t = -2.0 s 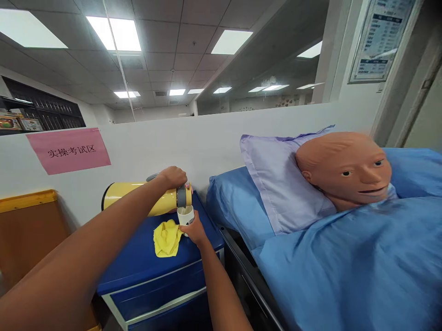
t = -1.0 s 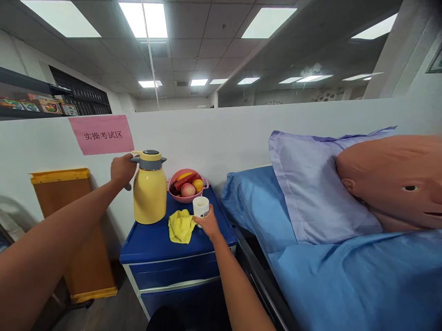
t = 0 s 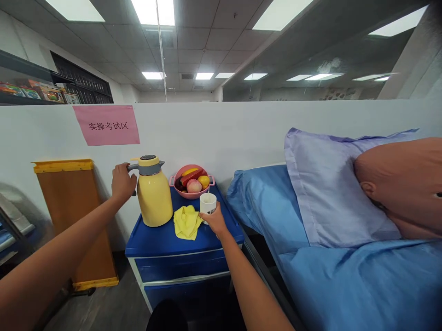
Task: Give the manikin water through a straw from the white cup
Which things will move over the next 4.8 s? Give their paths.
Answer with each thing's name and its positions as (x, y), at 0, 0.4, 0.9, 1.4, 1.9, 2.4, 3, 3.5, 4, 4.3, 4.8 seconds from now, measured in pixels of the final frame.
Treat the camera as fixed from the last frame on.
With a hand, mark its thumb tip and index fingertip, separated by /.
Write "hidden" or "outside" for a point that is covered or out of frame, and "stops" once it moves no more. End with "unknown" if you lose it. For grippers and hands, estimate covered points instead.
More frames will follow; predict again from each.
white cup with straw: (208, 205) (207, 206) (209, 207) (273, 182) outside outside outside outside outside outside outside
yellow cloth: (187, 222) (191, 222) (190, 216) (234, 199) (422, 225) (424, 251) (406, 244) (405, 243) (405, 240) (412, 240) (424, 245)
left hand: (132, 175)/(129, 166) (192, 234)/(188, 211) (187, 219)/(190, 212) (230, 194)/(235, 193) (401, 213)/(420, 213) (410, 240)/(428, 239) (391, 234)/(402, 232) (390, 233)/(399, 231) (393, 232)/(400, 228) (396, 230)/(406, 227) (411, 234)/(419, 230)
right hand: (200, 214)/(209, 202) (200, 214)/(208, 202) (202, 213)/(210, 203) (263, 187)/(271, 174) outside outside outside outside outside outside outside

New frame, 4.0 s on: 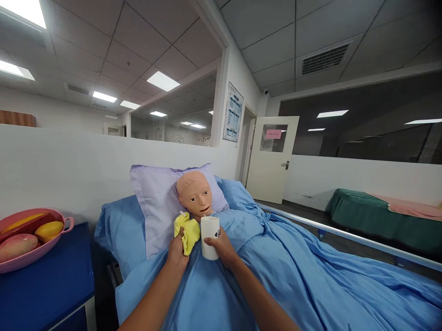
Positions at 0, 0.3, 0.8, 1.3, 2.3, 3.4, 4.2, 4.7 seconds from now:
white cup with straw: (211, 236) (210, 236) (212, 237) (213, 238) (216, 240) (225, 233) stops
yellow cloth: (187, 232) (189, 230) (190, 232) (190, 234) (195, 235) (211, 220) (213, 221) (220, 214)
left hand: (184, 228)/(187, 225) (185, 227)/(188, 223) (188, 227)/(191, 223) (188, 229)/(191, 226) (195, 229)/(192, 226) (211, 228)/(214, 221) (212, 227)/(213, 219) (218, 219)/(223, 212)
right hand: (206, 240)/(206, 224) (205, 239)/(206, 224) (206, 239)/(206, 224) (208, 240)/(207, 226) (211, 242)/(210, 228) (223, 230)/(226, 218) (221, 231)/(225, 220) (224, 228)/(224, 219)

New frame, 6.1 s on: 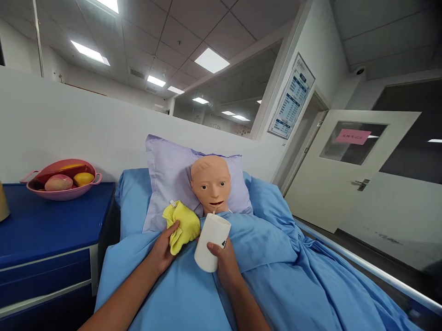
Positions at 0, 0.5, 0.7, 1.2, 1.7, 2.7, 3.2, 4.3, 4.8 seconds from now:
white cup with straw: (212, 242) (216, 237) (215, 238) (215, 239) (214, 238) (214, 238) (213, 238) (236, 236) (235, 237)
yellow cloth: (182, 225) (181, 230) (181, 231) (181, 232) (181, 232) (181, 232) (181, 231) (222, 219) (219, 219)
right hand: (208, 241)/(208, 230) (217, 231)/(210, 226) (216, 233)/(209, 227) (214, 233)/(208, 227) (213, 232)/(209, 226) (213, 232)/(210, 225) (213, 231)/(210, 224) (229, 229)/(240, 226) (231, 229)/(242, 225)

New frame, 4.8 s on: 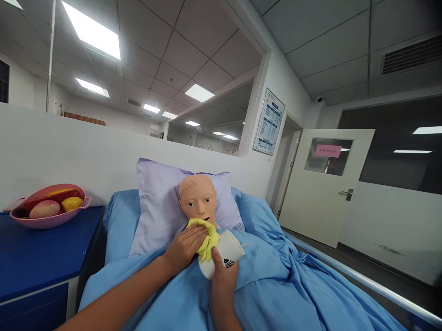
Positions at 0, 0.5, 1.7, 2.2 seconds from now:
white cup with straw: (222, 254) (221, 253) (105, 245) (52, 234)
yellow cloth: (206, 236) (209, 232) outside (18, 260)
left hand: (204, 243)/(214, 233) (208, 241)/(217, 234) (6, 249)/(2, 250) outside/(17, 250)
right hand: (217, 245)/(230, 241) (215, 246)/(227, 242) (80, 243)/(109, 234) (35, 234)/(64, 227)

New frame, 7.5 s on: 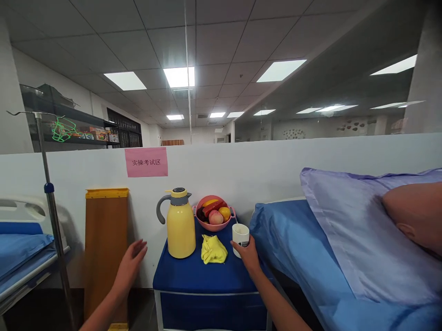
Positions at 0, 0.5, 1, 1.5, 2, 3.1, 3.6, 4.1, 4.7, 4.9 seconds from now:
yellow thermos jug: (181, 225) (181, 225) (182, 226) (180, 227) (180, 228) (193, 221) (200, 224) (205, 223) (207, 217) (207, 214)
left hand: (146, 246)/(144, 240) (167, 202)/(163, 208) (165, 203)/(163, 209) (165, 204)/(164, 209) (165, 204)/(164, 209) (187, 191)/(188, 198) (210, 200)/(208, 203) (219, 202)/(215, 204) (220, 197)/(218, 199) (224, 197)/(221, 199)

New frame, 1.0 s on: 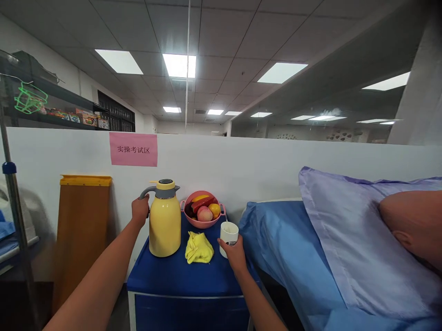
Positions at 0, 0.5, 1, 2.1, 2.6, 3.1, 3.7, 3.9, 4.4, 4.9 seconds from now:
yellow thermos jug: (165, 222) (163, 223) (163, 224) (178, 217) (186, 221) (192, 220) (194, 214) (194, 211) (195, 205) (198, 202)
left hand: (148, 196)/(146, 203) (148, 196)/(147, 202) (148, 197)/(147, 203) (175, 184)/(175, 191) (199, 195)/(197, 198) (208, 198)/(204, 200) (210, 192)/(208, 194) (215, 192)/(211, 194) (221, 195)/(216, 194) (227, 197)/(223, 196)

